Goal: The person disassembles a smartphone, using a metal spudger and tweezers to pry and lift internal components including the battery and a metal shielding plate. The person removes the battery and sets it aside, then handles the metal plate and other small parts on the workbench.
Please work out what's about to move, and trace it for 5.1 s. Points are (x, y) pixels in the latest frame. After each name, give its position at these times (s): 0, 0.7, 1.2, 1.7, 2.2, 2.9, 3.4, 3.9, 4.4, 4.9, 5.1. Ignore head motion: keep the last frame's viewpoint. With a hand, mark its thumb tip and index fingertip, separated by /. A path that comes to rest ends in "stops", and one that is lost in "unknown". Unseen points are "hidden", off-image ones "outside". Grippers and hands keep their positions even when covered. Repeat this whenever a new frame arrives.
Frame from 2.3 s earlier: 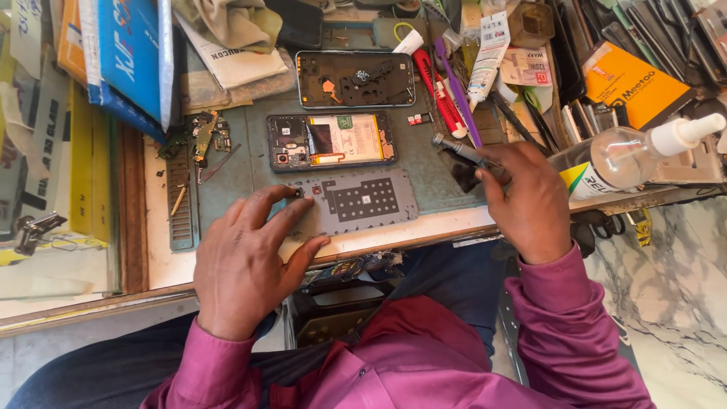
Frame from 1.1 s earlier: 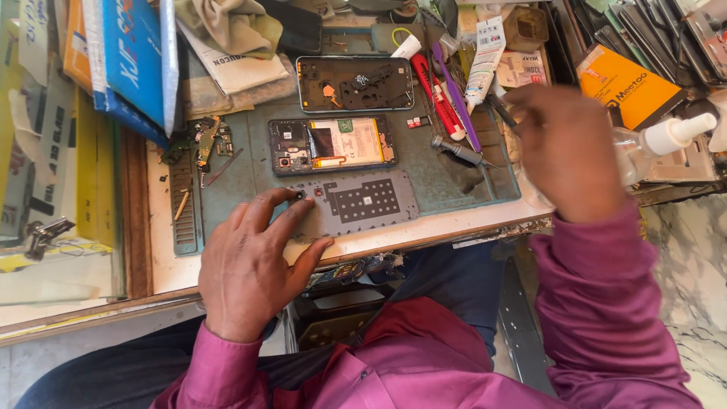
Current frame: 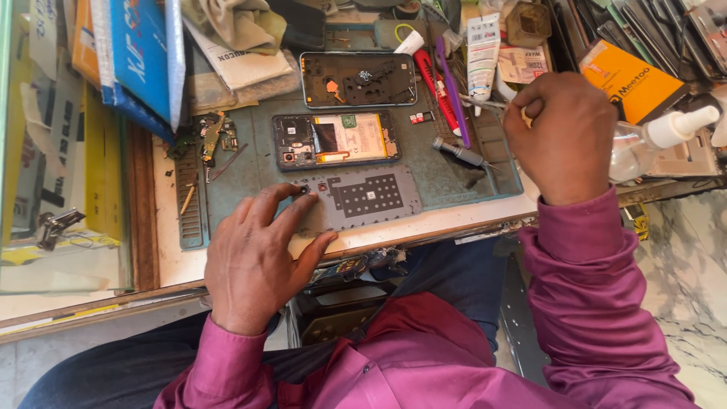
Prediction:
metal tweezers: (500, 106) (499, 163) (478, 166) (440, 213) (439, 212) (461, 201) (439, 209) (434, 210) (439, 217) (430, 211) (441, 212)
left hand: (330, 234)/(313, 194) (330, 235)/(314, 197) (330, 231)/(313, 194) (392, 259)/(385, 209) (390, 249)/(385, 206) (391, 251)/(387, 207) stops
right hand: (517, 108)/(526, 109) (516, 138)/(536, 126) (472, 171)/(472, 156) (441, 218)/(438, 203) (434, 215)/(440, 209) (453, 203)/(454, 193) (436, 212)/(437, 206) (430, 211)/(434, 206) (435, 220)/(439, 214) (429, 215)/(437, 215) (432, 210)/(439, 207)

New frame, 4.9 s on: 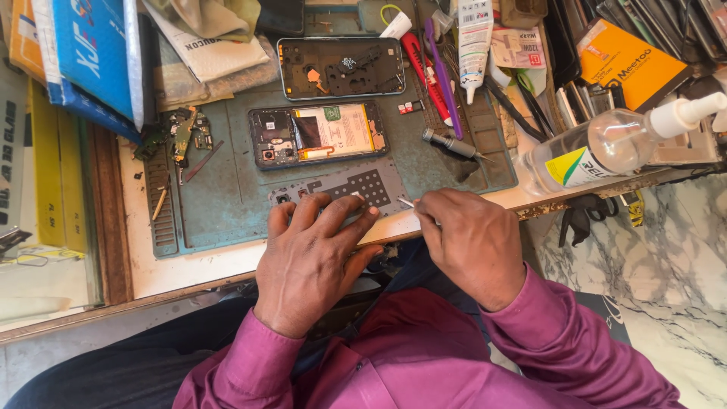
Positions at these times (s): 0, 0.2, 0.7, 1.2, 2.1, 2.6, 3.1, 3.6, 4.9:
metal tweezers: (420, 209) (432, 210) (433, 212) (427, 207) (432, 208) (427, 208) (425, 207) (444, 193) (439, 204)
right hand: (420, 213)/(428, 212) (422, 208)/(430, 204) (426, 214)/(430, 206) (417, 212)/(426, 206) (422, 214)/(426, 203) (421, 214)/(426, 205) (420, 213)/(426, 207) (434, 197)/(437, 189) (426, 205)/(433, 202)

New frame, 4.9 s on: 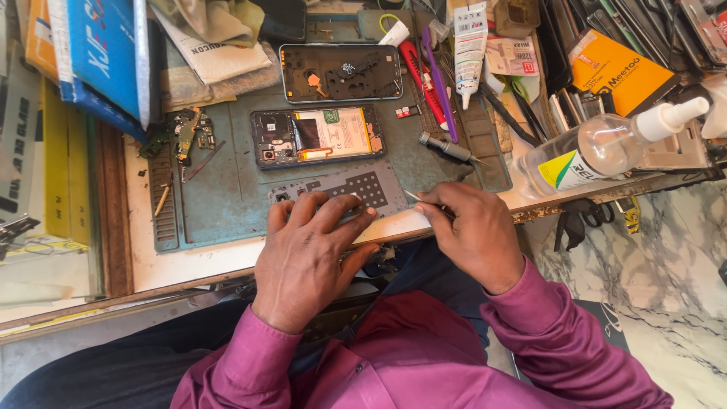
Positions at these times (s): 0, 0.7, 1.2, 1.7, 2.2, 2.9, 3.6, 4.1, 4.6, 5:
metal tweezers: (432, 204) (420, 290) (402, 317) (449, 199) (424, 178) (429, 177) (421, 271) (434, 238) (420, 212) (405, 216)
left hand: (374, 252)/(371, 211) (378, 301)/(377, 293) (371, 340)/(355, 334) (356, 328)/(356, 306) (380, 254)/(383, 203) (382, 254)/(384, 208) (389, 282)/(380, 274) (376, 294)/(376, 273) (323, 236)/(323, 206) unknown
right hand: (419, 206)/(425, 202) (410, 313)/(404, 287) (411, 332)/(406, 311) (449, 210)/(445, 187) (425, 181)/(420, 170) (426, 184)/(423, 172) (429, 280)/(416, 266) (429, 249)/(418, 229) (424, 220)/(411, 205) (418, 218)/(409, 210)

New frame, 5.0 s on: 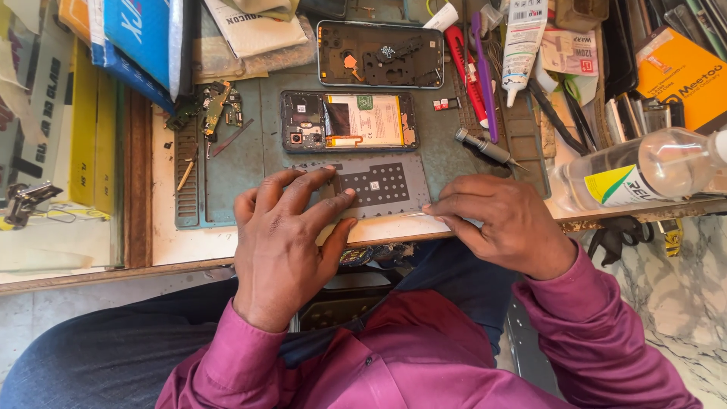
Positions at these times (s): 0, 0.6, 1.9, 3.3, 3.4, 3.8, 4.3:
metal tweezers: (432, 214) (433, 212) (418, 211) (408, 213) (406, 213) (402, 213) (392, 214)
right hand: (445, 217)/(437, 208) (449, 220)/(438, 204) (433, 219)/(424, 206) (425, 220)/(419, 209) (421, 219)/(415, 208) (418, 219)/(414, 213) (415, 218)/(407, 214)

